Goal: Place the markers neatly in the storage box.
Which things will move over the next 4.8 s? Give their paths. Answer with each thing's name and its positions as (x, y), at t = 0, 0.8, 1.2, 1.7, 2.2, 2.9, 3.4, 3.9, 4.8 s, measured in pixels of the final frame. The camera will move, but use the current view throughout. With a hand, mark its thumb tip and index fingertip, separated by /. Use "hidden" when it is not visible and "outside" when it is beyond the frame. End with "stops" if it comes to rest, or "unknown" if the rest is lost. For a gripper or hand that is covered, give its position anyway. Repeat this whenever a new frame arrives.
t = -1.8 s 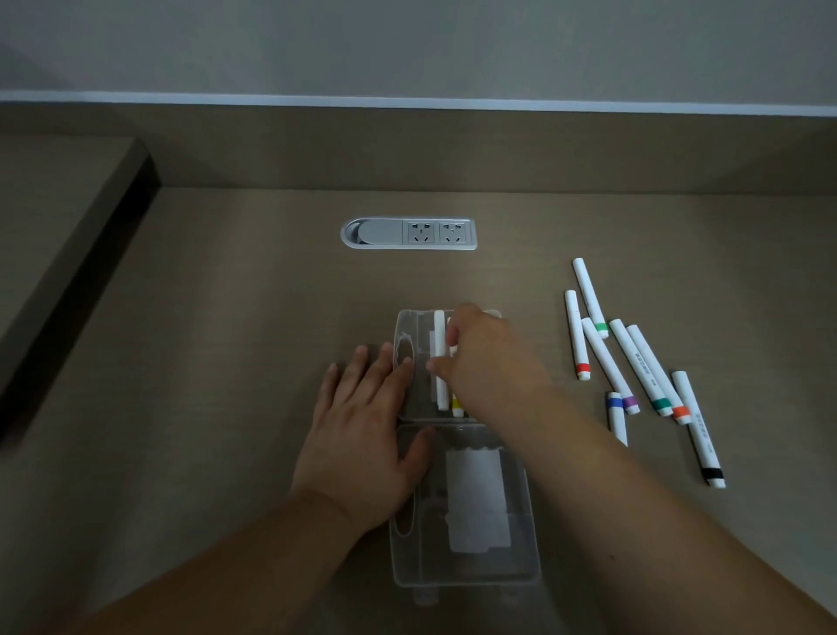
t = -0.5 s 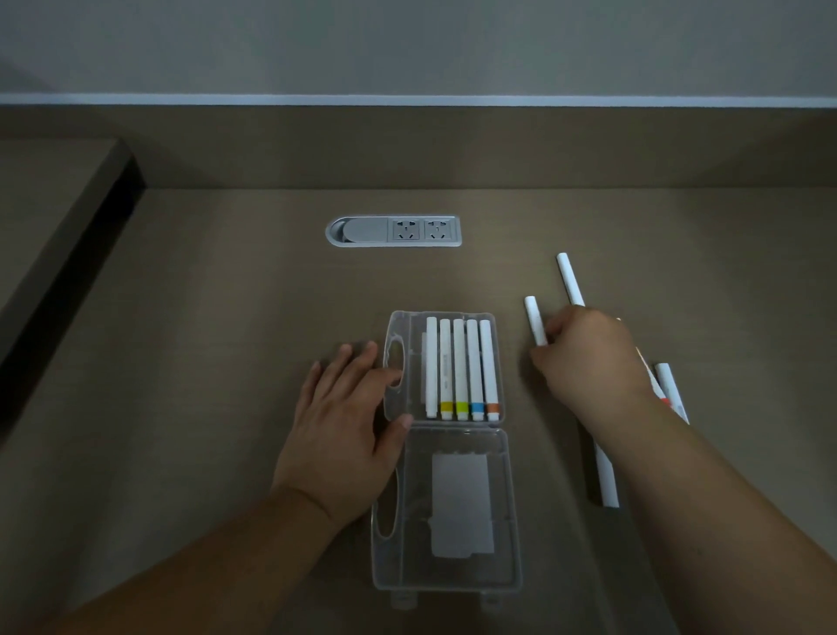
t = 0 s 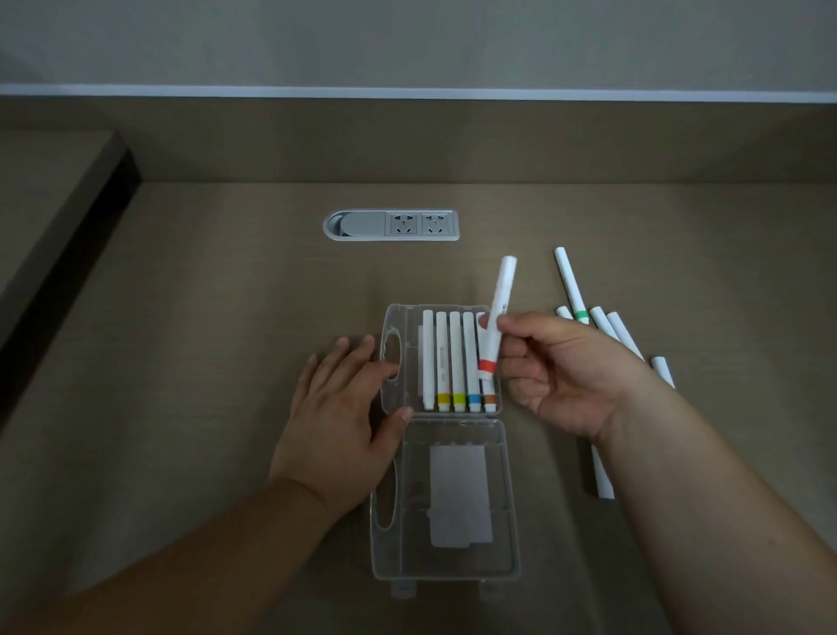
red-banded marker: (497, 318) (432, 348) (412, 359) (416, 361) (416, 353) stops
purple-banded marker: (575, 325) (575, 325) (575, 325) (575, 325) (579, 345) (514, 356) (518, 362) (524, 378) (516, 482)
left hand: (404, 406)/(397, 366) (404, 405)/(396, 362) (404, 403)/(396, 361) (406, 409)/(399, 366) (407, 410)/(398, 352) stops
right hand: (492, 327)/(490, 324) (425, 341)/(439, 330) (405, 348)/(415, 347) (426, 351)/(421, 351) (578, 348)/(585, 355) (505, 347)/(513, 357) (521, 356)/(486, 346) (521, 376)/(494, 369) (480, 454)/(521, 471)

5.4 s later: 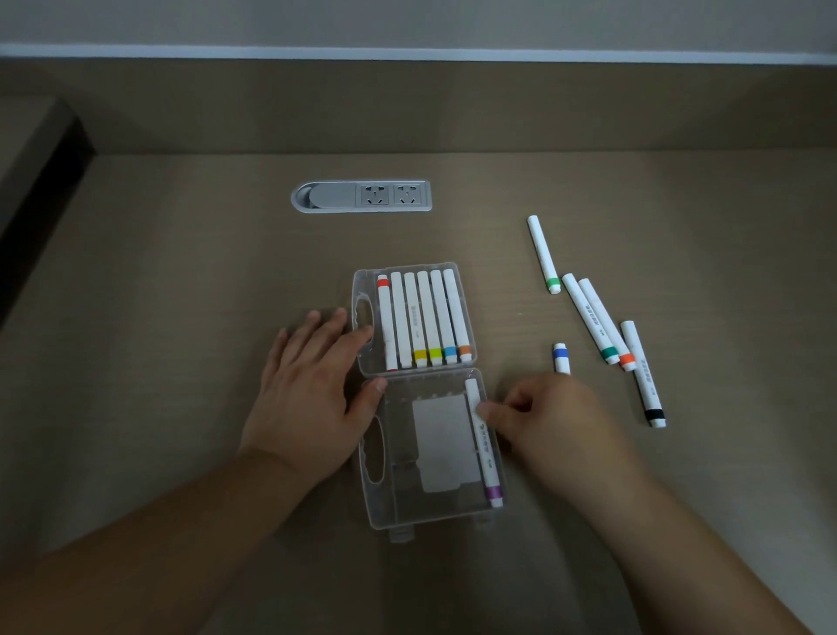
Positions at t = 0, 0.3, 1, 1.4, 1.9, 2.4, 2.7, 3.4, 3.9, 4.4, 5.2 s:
dark blue-banded marker: (562, 364) (568, 400) (517, 351) (508, 352) (493, 377) (467, 434) stops
light green-banded marker: (544, 254) (544, 254) (544, 254) (544, 254) (544, 254) (544, 254) (544, 254) (541, 250) (509, 280) (461, 415) (449, 441)
right hand: (479, 403)/(502, 428) (552, 368)/(580, 391) (531, 340)/(503, 342) (518, 341)/(494, 336) (494, 375)/(476, 373) (455, 421)/(471, 427) (461, 430)/(477, 428) (540, 259)/(551, 268) (521, 286)/(531, 297) (453, 407)/(472, 428) (444, 439)/(458, 436)

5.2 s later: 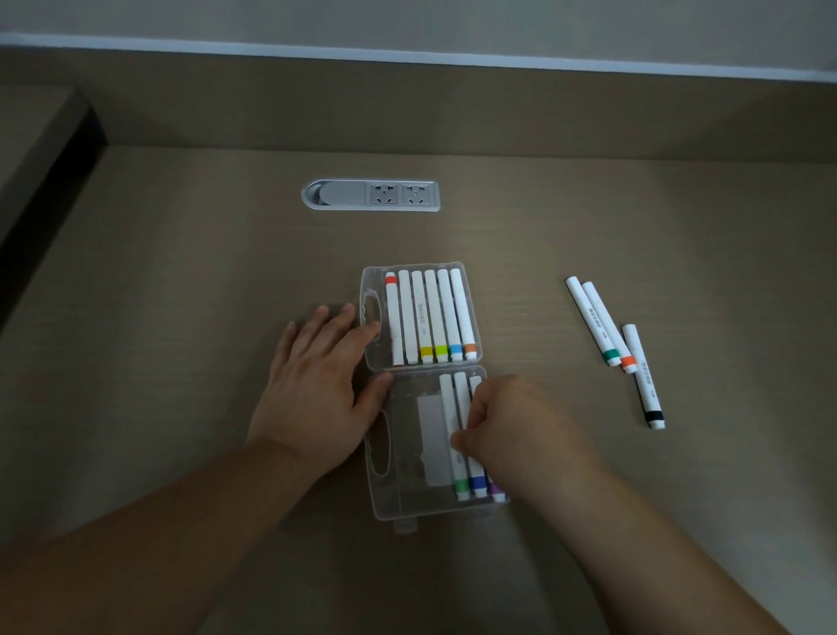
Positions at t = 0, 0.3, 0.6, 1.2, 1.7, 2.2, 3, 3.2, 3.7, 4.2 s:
dark green-banded marker: (594, 321) (594, 321) (587, 310) (516, 332) (446, 428) (437, 437) stops
orange-banded marker: (609, 327) (609, 327) (609, 327) (609, 327) (609, 327) (609, 327) (609, 327) (606, 321) (503, 391) (425, 440)
right hand: (448, 434)/(463, 432) (558, 345)/(555, 354) (588, 310)/(595, 324) (511, 329)/(517, 340) (437, 412)/(449, 424) (429, 422)/(447, 406) (542, 363)/(533, 367) (611, 330)/(616, 342) (499, 391)/(503, 393) (415, 431)/(431, 438)

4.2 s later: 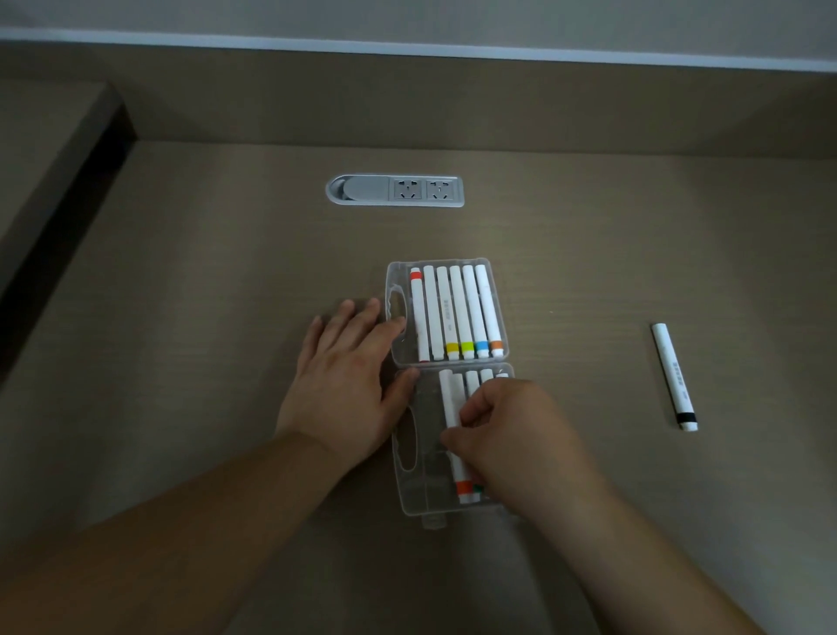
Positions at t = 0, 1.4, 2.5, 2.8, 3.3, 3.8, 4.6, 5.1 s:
clear plastic marker box: (456, 382) (456, 382) (456, 382) (456, 382) (456, 382) (456, 382) (456, 382) (468, 404)
black-banded marker: (675, 376) (675, 376) (452, 422) (438, 428) (433, 442) (433, 444) (439, 463) (439, 463)
left hand: (414, 363)/(399, 309) (413, 365)/(400, 310) (413, 364)/(398, 311) (414, 363)/(397, 310) (405, 357)/(398, 312) (405, 357)/(398, 312) (386, 391)/(421, 343) (416, 467)/(434, 375)
right hand: (442, 428)/(459, 435) (537, 394)/(551, 406) (439, 422)/(451, 434) (418, 429)/(440, 425) (421, 413)/(442, 415) (424, 433)/(448, 406) (562, 457)/(520, 398) (541, 491)/(515, 424)

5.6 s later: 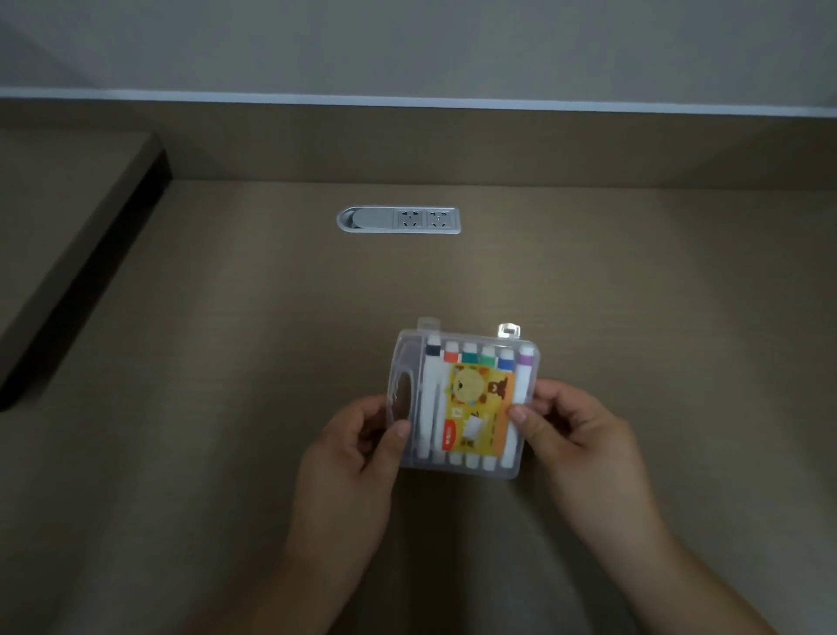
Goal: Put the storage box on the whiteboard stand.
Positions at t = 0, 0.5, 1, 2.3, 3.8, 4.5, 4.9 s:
clear plastic marker box: (463, 403) (461, 418) (481, 395) (464, 395) (544, 127) hidden hidden
left hand: (403, 422)/(411, 409) (418, 429)/(423, 406) (459, 359)/(449, 356) (388, 349)/(441, 357) outside/(468, 75) unknown
right hand: (514, 410)/(507, 388) (510, 404)/(497, 401) (509, 429)/(496, 375) (456, 363)/(472, 327) outside/(577, 133) unknown

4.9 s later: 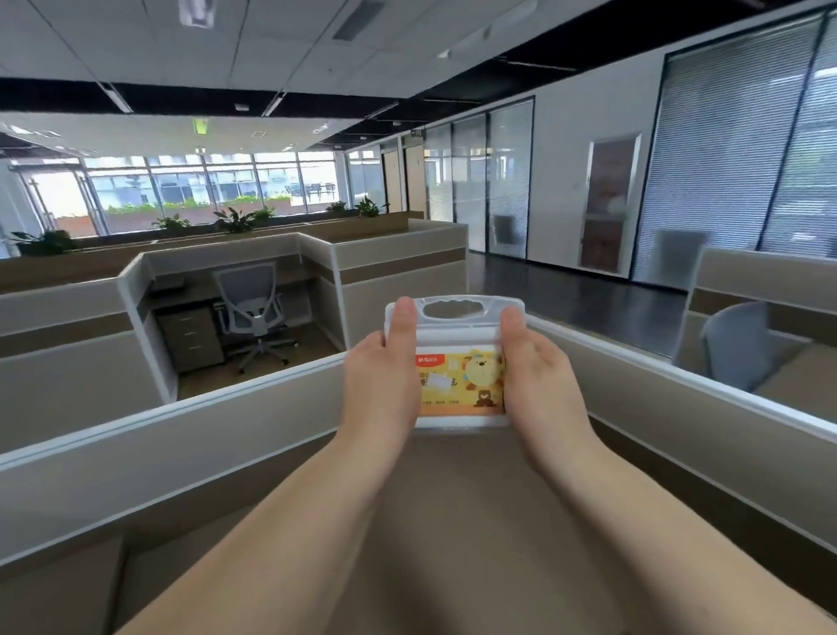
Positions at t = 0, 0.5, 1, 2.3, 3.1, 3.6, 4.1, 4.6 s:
clear plastic marker box: (455, 364) outside outside hidden hidden outside outside outside
left hand: (400, 298)/(421, 362) (835, 239)/(826, 309) outside unknown
right hand: (515, 307)/(472, 349) outside outside unknown

